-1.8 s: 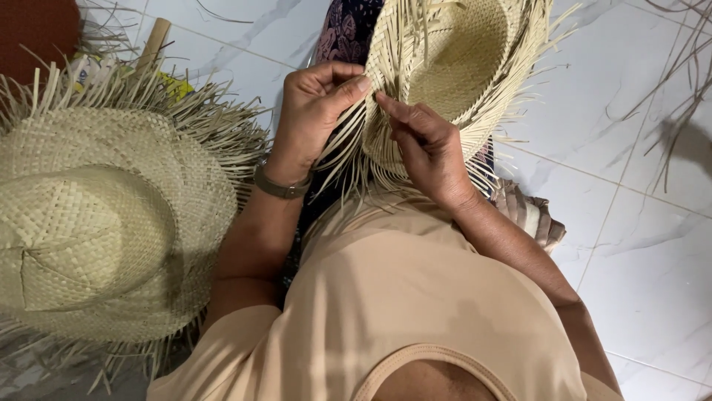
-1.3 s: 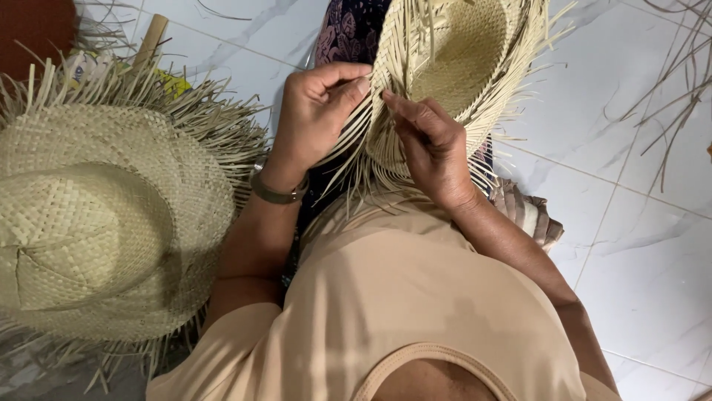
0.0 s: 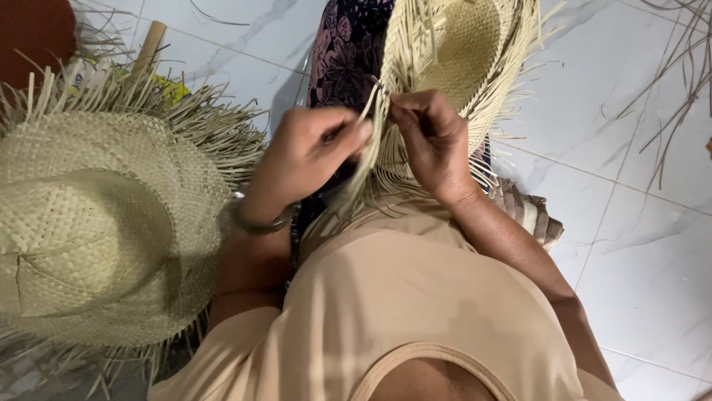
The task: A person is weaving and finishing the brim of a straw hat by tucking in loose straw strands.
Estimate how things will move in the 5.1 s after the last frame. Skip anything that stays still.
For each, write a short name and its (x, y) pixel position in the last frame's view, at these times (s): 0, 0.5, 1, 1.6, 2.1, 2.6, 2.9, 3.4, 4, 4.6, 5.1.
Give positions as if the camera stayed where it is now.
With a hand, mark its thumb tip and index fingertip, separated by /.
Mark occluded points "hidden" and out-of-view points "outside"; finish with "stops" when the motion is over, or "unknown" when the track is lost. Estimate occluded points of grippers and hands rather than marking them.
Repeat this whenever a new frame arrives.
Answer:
partly woven straw hat: (454, 69) (455, 71) (454, 69) (453, 70) (452, 69) (450, 70) (449, 71) (448, 67) (443, 66) stops
left hand: (361, 130)/(369, 142) (361, 92)/(365, 72) (358, 71)/(364, 63) (358, 102)/(355, 97) (363, 90)/(360, 86) (363, 94)/(360, 87) (365, 93)/(362, 86) (325, 81)/(311, 45) (357, 92)/(357, 102) (340, 85)/(334, 81) (323, 80)/(326, 84)
right hand: (399, 112)/(395, 99) (396, 114)/(394, 98) (394, 117)/(391, 102) (389, 120)/(384, 105) (390, 120)/(385, 106) (388, 122)/(385, 108) (389, 122)/(384, 106) (388, 122)/(374, 97) (379, 121)/(365, 102) (407, 154)/(380, 125) (410, 156)/(383, 129)

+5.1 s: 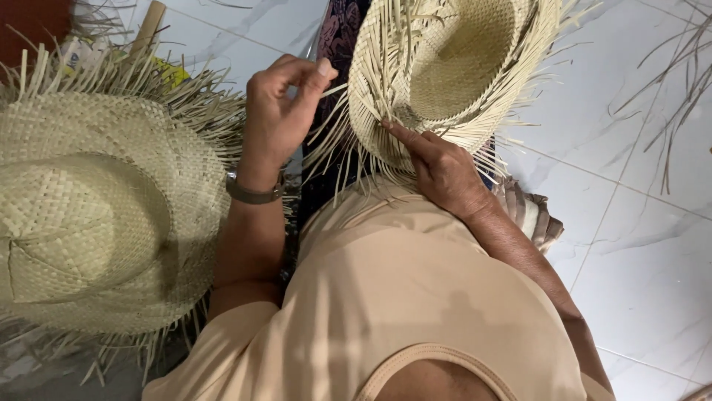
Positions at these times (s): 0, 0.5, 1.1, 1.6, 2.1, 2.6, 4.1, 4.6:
left hand: (329, 74)/(331, 78) (355, 71)/(344, 89) (360, 97)/(361, 77) (362, 90)/(361, 73) (373, 92)/(370, 77) (370, 100)/(370, 87) (377, 172)/(393, 135) (359, 101)/(367, 85)
right hand: (415, 152)/(389, 124) (412, 152)/(386, 124) (390, 130)/(372, 108) (396, 132)/(379, 108) (397, 131)/(380, 107) (399, 130)/(387, 115) (398, 117)/(395, 114) (395, 120)/(394, 114)

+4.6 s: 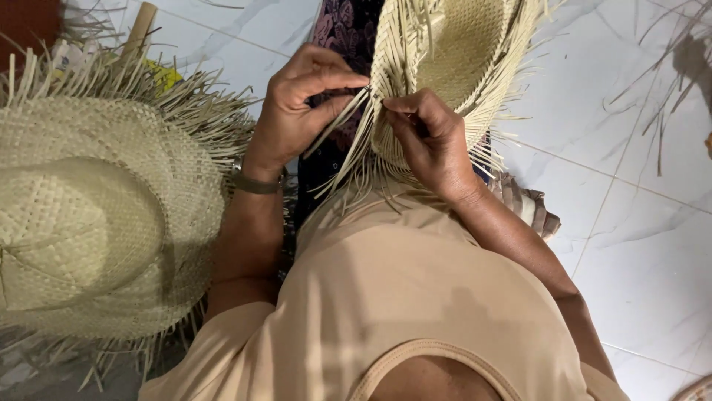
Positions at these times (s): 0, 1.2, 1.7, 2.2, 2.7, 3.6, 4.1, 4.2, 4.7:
left hand: (355, 99)/(362, 83) (355, 109)/(353, 99) (357, 100)/(356, 95) (357, 95)/(362, 91) (361, 99)/(363, 93) (367, 94)/(356, 69) (322, 80)/(323, 124) (340, 94)/(338, 145) (356, 87)/(349, 104)
right hand: (391, 118)/(390, 112) (390, 120)/(386, 110) (391, 121)/(388, 114) (390, 120)/(387, 113) (389, 122)/(387, 115) (387, 126)/(384, 116) (393, 120)/(376, 103) (390, 127)/(366, 103) (412, 148)/(380, 120)

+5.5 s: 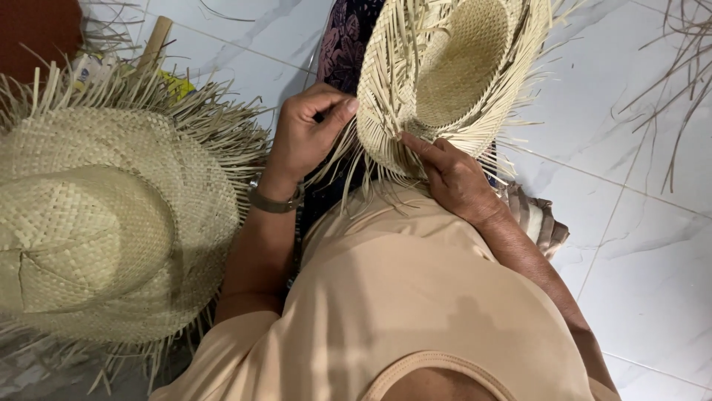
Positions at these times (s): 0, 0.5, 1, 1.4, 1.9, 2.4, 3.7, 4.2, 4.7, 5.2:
partly woven straw hat: (448, 72) (445, 70) (467, 75) (473, 77) (475, 75) (476, 75) (479, 79) (486, 83) (490, 78) (483, 77)
left hand: (354, 101)/(361, 107) (360, 98)/(355, 111) (375, 105)/(370, 108) (380, 93)/(379, 94) (380, 86)/(383, 86) (394, 102)/(385, 90) (381, 114)/(384, 96) (388, 163)/(393, 119) (383, 113)/(394, 102) (381, 110)/(400, 104)
right hand: (427, 165)/(402, 139) (424, 160)/(399, 136) (401, 140)/(388, 118) (415, 139)/(394, 122) (419, 131)/(399, 113) (418, 135)/(399, 117) (421, 131)/(406, 120) (410, 123)/(409, 113) (409, 131)/(412, 121) (405, 133)/(406, 123)

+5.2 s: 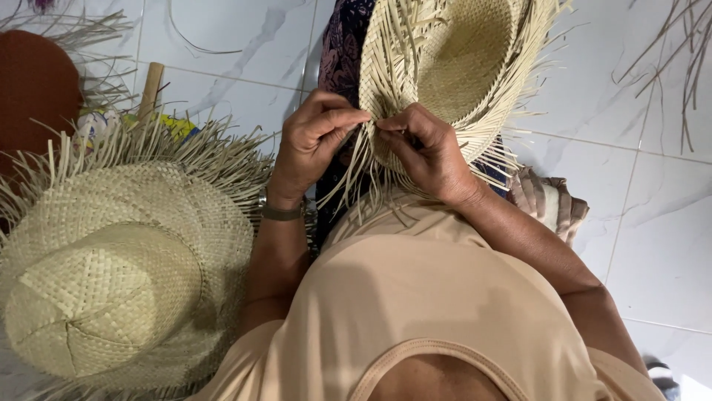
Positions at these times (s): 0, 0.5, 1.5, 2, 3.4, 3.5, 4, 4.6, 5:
left hand: (353, 120)/(369, 112) (351, 130)/(357, 118) (351, 119)/(351, 111) (368, 117)/(353, 94) (363, 115)/(362, 122) (354, 116)/(356, 122) (371, 109)/(364, 115) (362, 105)/(366, 103) (372, 113)/(367, 104)
right hand: (384, 137)/(383, 127) (383, 135)/(382, 126) (382, 136)/(379, 128) (382, 138)/(375, 127) (417, 154)/(387, 130) (418, 155)/(385, 131) (427, 147)/(404, 127) (409, 141)/(387, 128) (409, 140)/(387, 129)

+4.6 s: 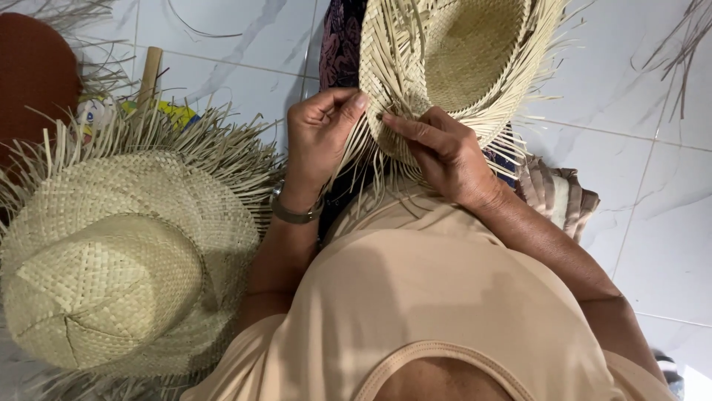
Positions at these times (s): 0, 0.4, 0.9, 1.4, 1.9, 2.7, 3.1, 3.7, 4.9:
left hand: (362, 97)/(367, 95) (372, 106)/(367, 96) (369, 106)/(365, 102) (363, 118)/(366, 101) (367, 122)/(367, 101) (297, 246)/(288, 255) (367, 132)/(373, 123) (365, 118)/(360, 111) (379, 108)/(362, 89)
right hand: (412, 134)/(388, 120) (412, 133)/(388, 121) (410, 132)/(390, 118) (411, 134)/(385, 120) (406, 132)/(392, 123) (398, 136)/(392, 130) (397, 131)/(393, 124) stops

